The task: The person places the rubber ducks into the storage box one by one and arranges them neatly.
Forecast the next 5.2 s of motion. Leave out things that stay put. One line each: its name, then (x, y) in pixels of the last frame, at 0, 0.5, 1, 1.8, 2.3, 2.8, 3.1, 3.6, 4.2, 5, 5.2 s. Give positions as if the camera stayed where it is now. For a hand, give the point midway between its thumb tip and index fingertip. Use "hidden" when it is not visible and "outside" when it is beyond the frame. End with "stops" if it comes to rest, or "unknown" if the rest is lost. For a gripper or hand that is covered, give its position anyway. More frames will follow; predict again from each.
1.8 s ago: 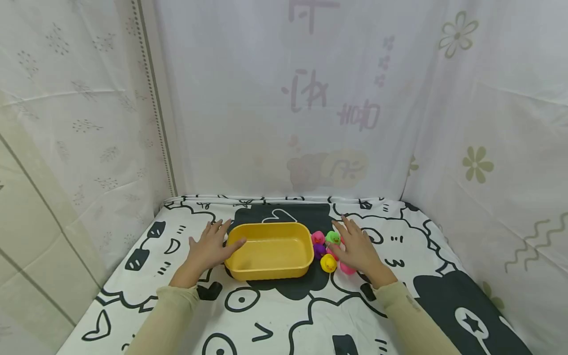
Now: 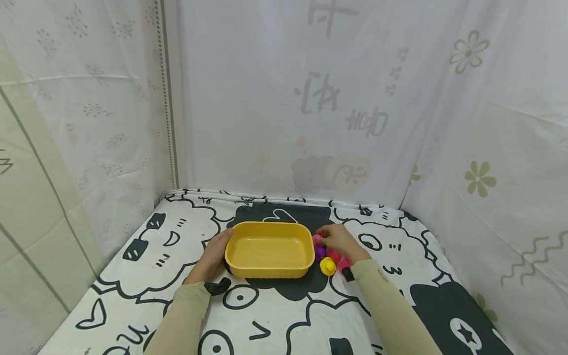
pink rubber duck: (317, 240) (316, 236) (314, 229) (301, 219) (285, 220) (272, 224) (264, 224) (252, 239) (249, 243) stops
right hand: (309, 239) (309, 234) (307, 226) (294, 215) (278, 218) (265, 221) (256, 221) (243, 234) (239, 238) stops

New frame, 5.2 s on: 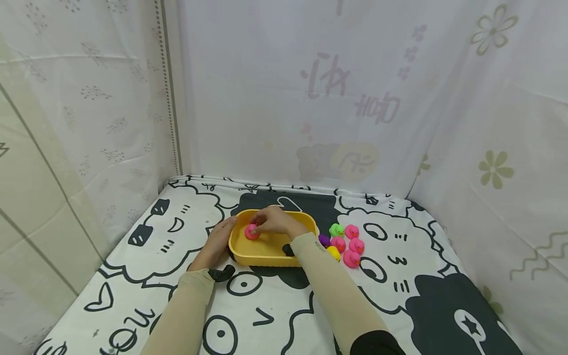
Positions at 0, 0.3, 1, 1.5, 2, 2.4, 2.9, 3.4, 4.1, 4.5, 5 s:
right hand: (242, 228) (241, 229) (253, 219) (290, 209) (325, 217) (331, 222) (330, 228) (332, 230) (332, 229) (332, 227) (333, 224)

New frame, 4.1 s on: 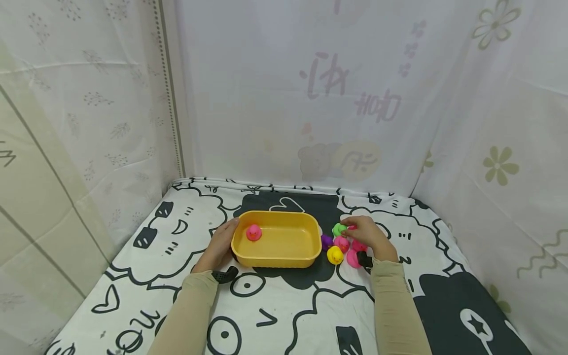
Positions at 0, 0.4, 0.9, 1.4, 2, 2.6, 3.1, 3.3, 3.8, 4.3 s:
green rubber duck: (339, 230) (339, 228) (339, 225) (338, 223) (335, 220) (310, 213) (290, 215) (285, 215) (275, 221) (272, 228)
right hand: (334, 229) (335, 227) (335, 224) (334, 222) (331, 218) (306, 211) (284, 213) (279, 213) (268, 219) (264, 225)

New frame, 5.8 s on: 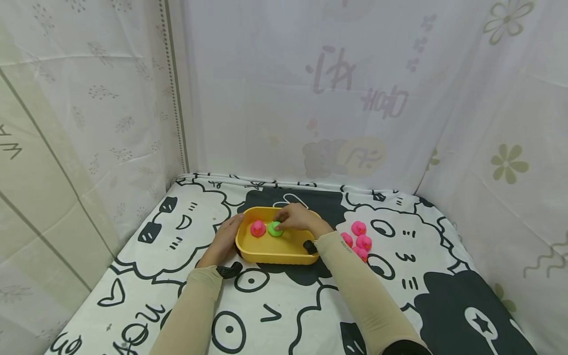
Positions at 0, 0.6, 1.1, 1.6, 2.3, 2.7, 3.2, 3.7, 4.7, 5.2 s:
right hand: (267, 227) (267, 226) (267, 223) (269, 220) (276, 218) (292, 216) (323, 213) (345, 215) (355, 223) (355, 226)

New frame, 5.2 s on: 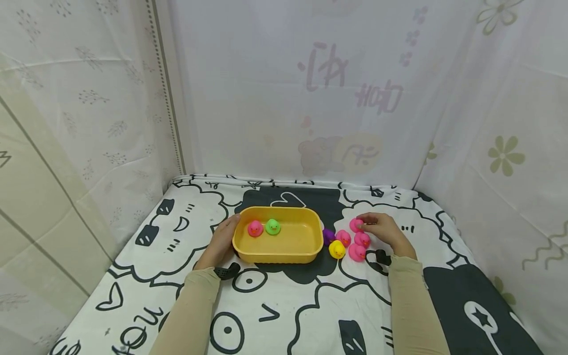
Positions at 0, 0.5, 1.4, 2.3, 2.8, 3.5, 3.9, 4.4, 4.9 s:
pink rubber duck: (357, 225) (357, 225) (351, 218) (326, 208) (312, 207) (296, 214) (292, 219) (288, 225) (287, 229)
right hand: (352, 223) (351, 223) (347, 217) (320, 207) (306, 206) (287, 214) (284, 217) (278, 221) (278, 226)

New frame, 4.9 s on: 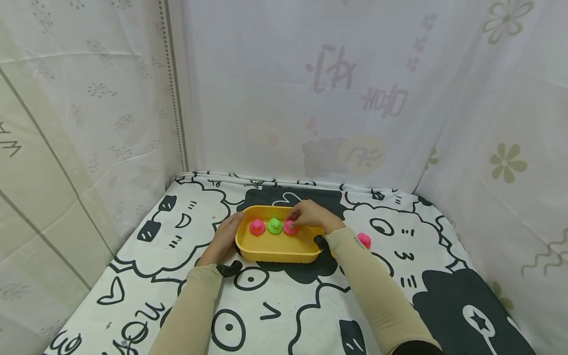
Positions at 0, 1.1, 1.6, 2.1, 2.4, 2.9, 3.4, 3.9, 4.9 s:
right hand: (281, 225) (282, 222) (286, 216) (288, 216) (291, 216) (300, 214) (315, 218) (321, 227) (324, 237)

